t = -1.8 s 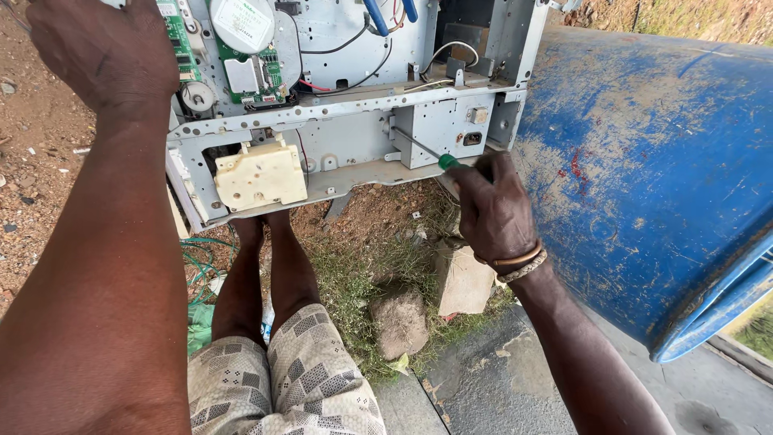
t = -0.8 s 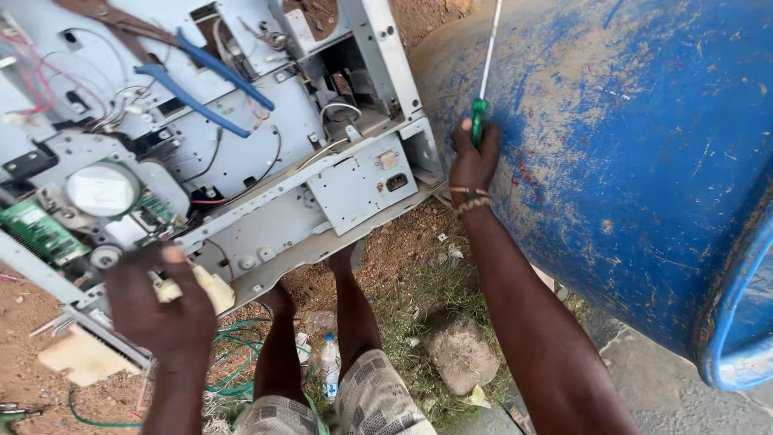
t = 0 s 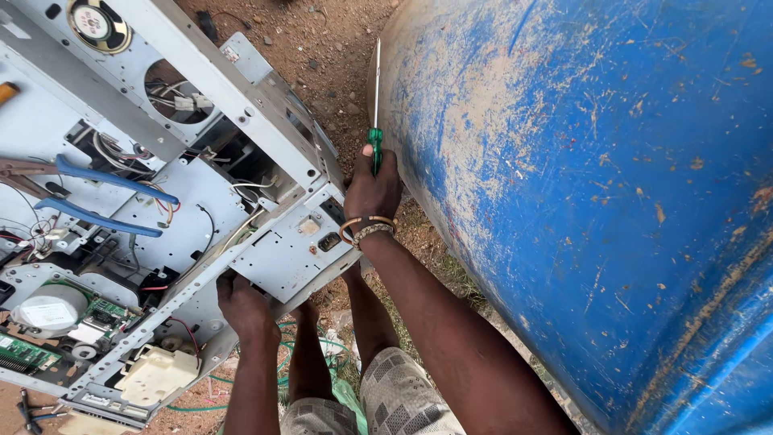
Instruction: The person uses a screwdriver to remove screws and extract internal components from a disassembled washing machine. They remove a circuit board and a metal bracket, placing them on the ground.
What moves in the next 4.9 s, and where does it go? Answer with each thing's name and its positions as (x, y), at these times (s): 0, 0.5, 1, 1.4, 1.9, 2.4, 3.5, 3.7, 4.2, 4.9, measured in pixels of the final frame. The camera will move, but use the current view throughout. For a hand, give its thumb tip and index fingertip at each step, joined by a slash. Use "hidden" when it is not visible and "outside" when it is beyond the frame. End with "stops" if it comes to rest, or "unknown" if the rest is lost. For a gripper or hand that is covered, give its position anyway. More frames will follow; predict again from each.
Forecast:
green-handled screwdriver: (376, 115) (390, 225) (404, 296) (394, 289) (381, 278) (381, 281) (360, 275) (354, 275) (370, 248) (339, 247)
left hand: (240, 271)/(238, 260) (287, 295)/(239, 280) (370, 264)/(295, 210) (368, 255)/(296, 210) (368, 253)/(297, 208) (368, 253)/(296, 209) (357, 253)/(300, 208) (353, 268)/(295, 214) (3, 410)/(29, 390) outside/(26, 391)
right hand: (367, 146)/(367, 163) (397, 264)/(409, 241) (418, 331)/(427, 309) (405, 318)/(408, 295) (390, 307)/(392, 281) (387, 311)/(388, 284) (369, 312)/(373, 278) (372, 315)/(369, 277) (364, 254)/(371, 241) (365, 264)/(368, 242)

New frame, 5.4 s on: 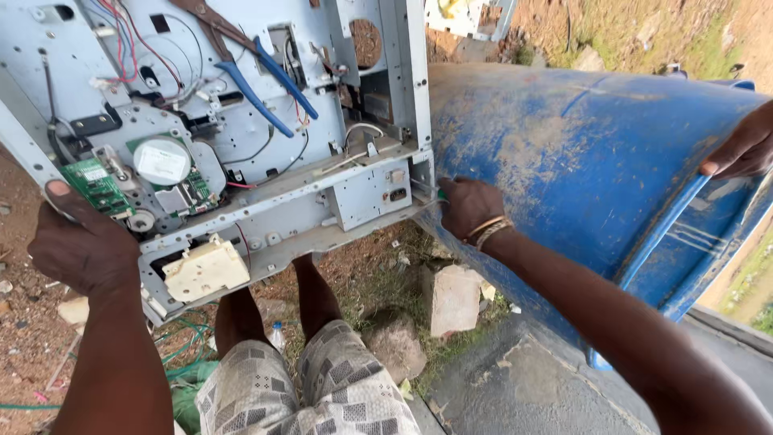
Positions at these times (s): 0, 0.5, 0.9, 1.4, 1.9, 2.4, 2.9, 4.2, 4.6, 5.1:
green-handled screwdriver: (437, 192) (439, 205) (436, 207) (440, 210) (435, 195) (428, 195) (433, 198) (445, 195) (449, 197) (453, 202)
left hand: (66, 183)/(83, 192) (72, 191)/(84, 203) (75, 200)/(84, 208) (71, 199)/(81, 204) (65, 195)/(84, 204) (57, 194)/(73, 198) (45, 193)/(70, 205) (55, 197)/(79, 214) (59, 199)/(76, 215) (60, 200)/(70, 208)
right hand: (446, 196)/(450, 194) (441, 210)/(444, 216) (440, 211)/(441, 215) (445, 215)/(449, 211) (451, 216)/(451, 202) (443, 213)/(440, 192) (433, 203)/(442, 191) (457, 198)/(476, 194) (465, 208)/(473, 199) (466, 214)/(468, 216)

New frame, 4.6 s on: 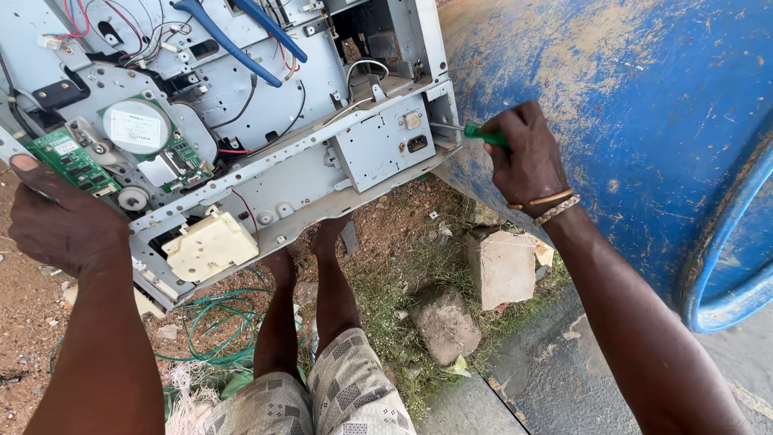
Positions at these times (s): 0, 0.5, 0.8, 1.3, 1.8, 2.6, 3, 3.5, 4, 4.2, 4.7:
green-handled screwdriver: (469, 130) (473, 139) (473, 135) (525, 124) (473, 49) (462, 56) stops
metal bracket with power socket: (383, 144) (383, 144) (383, 144) (383, 144) (383, 144) (387, 140) (384, 140) (411, 171) (430, 161) (418, 154) (361, 117)
left hand: (33, 169)/(67, 190) (35, 170)/(60, 183) (34, 175)/(48, 179) (23, 158)/(40, 164) (327, 176)/(319, 173) (379, 168)/(340, 152) (372, 170)/(341, 154) (410, 217)/(391, 210) (428, 213)/(418, 187) (462, 216)/(461, 191) (364, 175)/(329, 153)
right hand: (488, 141)/(498, 129) (492, 151)/(495, 154) (485, 155)/(493, 127) (521, 149)/(537, 151) (459, 53)/(453, 79) (454, 59)/(455, 78) stops

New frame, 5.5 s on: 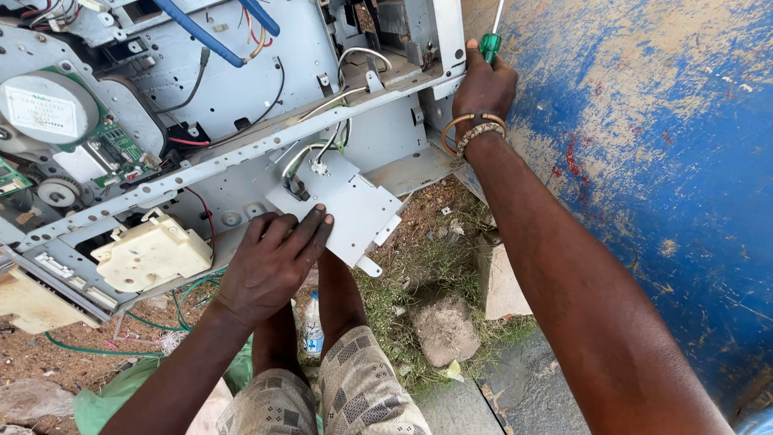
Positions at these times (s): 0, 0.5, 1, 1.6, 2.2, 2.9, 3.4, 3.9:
green-handled screwdriver: (494, 31) (497, 34) (493, 6) (397, 30) (238, 92) stops
yellow-handled pliers: hidden hidden hidden outside outside (424, 216) (500, 215) (381, 171)
left hand: (308, 253)/(331, 217) (230, 228)/(220, 208) (292, 178)/(276, 162) outside outside outside (345, 241)/(343, 227) (341, 251)/(344, 241)
right hand: (474, 46)/(466, 66) (474, 48)/(467, 69) (464, 40)/(462, 59) (408, 58)/(428, 49) outside (407, 249)/(402, 174) (484, 242)/(470, 195) (400, 202)/(341, 156)

